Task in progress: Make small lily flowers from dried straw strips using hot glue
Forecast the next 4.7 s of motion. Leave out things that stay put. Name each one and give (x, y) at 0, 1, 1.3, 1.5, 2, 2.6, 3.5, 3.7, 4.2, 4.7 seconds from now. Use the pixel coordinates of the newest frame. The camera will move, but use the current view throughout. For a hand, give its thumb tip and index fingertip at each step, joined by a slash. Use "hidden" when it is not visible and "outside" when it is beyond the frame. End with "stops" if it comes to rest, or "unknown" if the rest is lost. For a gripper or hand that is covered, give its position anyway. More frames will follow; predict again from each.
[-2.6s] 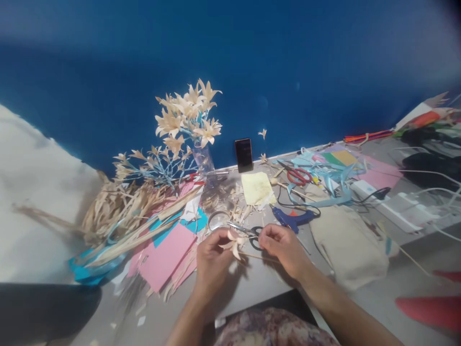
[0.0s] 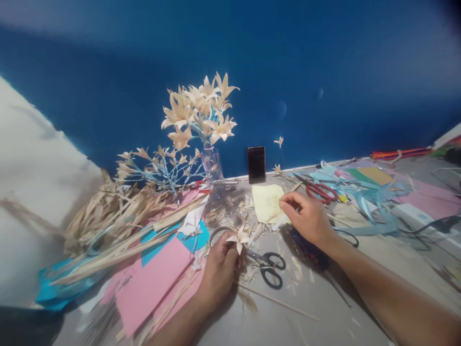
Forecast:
small straw lily flower: (240, 238) (239, 236) (233, 232) (229, 227) (223, 226) (225, 230) (231, 235) (234, 236) (241, 240) (235, 239)
thin short straw strip: hidden hidden hidden hidden hidden (243, 230) (246, 231) (246, 234) (252, 239) (252, 245)
left hand: (238, 245)/(241, 253) (244, 242)/(236, 239) (242, 239)/(235, 247) (237, 233)/(231, 241) (229, 231)/(225, 239) (232, 235)/(228, 238) (237, 237)/(232, 240) (238, 237)/(233, 242) (242, 245)/(236, 246) (244, 245)/(241, 248)
right hand: (283, 203)/(282, 205) (305, 185)/(302, 186) (302, 186)/(299, 191) (279, 191)/(279, 197) (250, 198)/(250, 199) (242, 229)/(255, 233) (249, 228)/(249, 236) (248, 243)/(246, 235) (252, 239)/(251, 243) (254, 244)/(251, 247)

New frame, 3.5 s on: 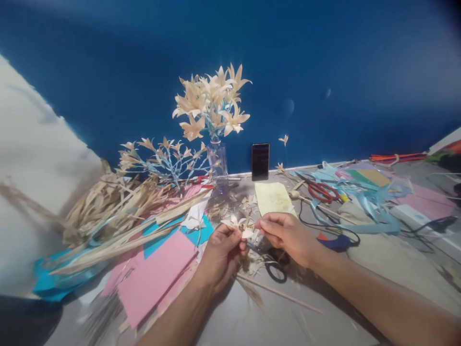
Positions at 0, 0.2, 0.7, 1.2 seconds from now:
small straw lily flower: (239, 228) (241, 229) (249, 233) (243, 232)
thin short straw strip: (254, 225) (253, 228) (261, 232) (261, 237)
left hand: (245, 230)/(239, 233) (246, 230)/(240, 235) (251, 238)/(243, 240) (253, 238)/(249, 242)
right hand: (258, 221)/(256, 230) (255, 236)/(253, 229) (261, 232)/(260, 236) (263, 237)/(260, 239)

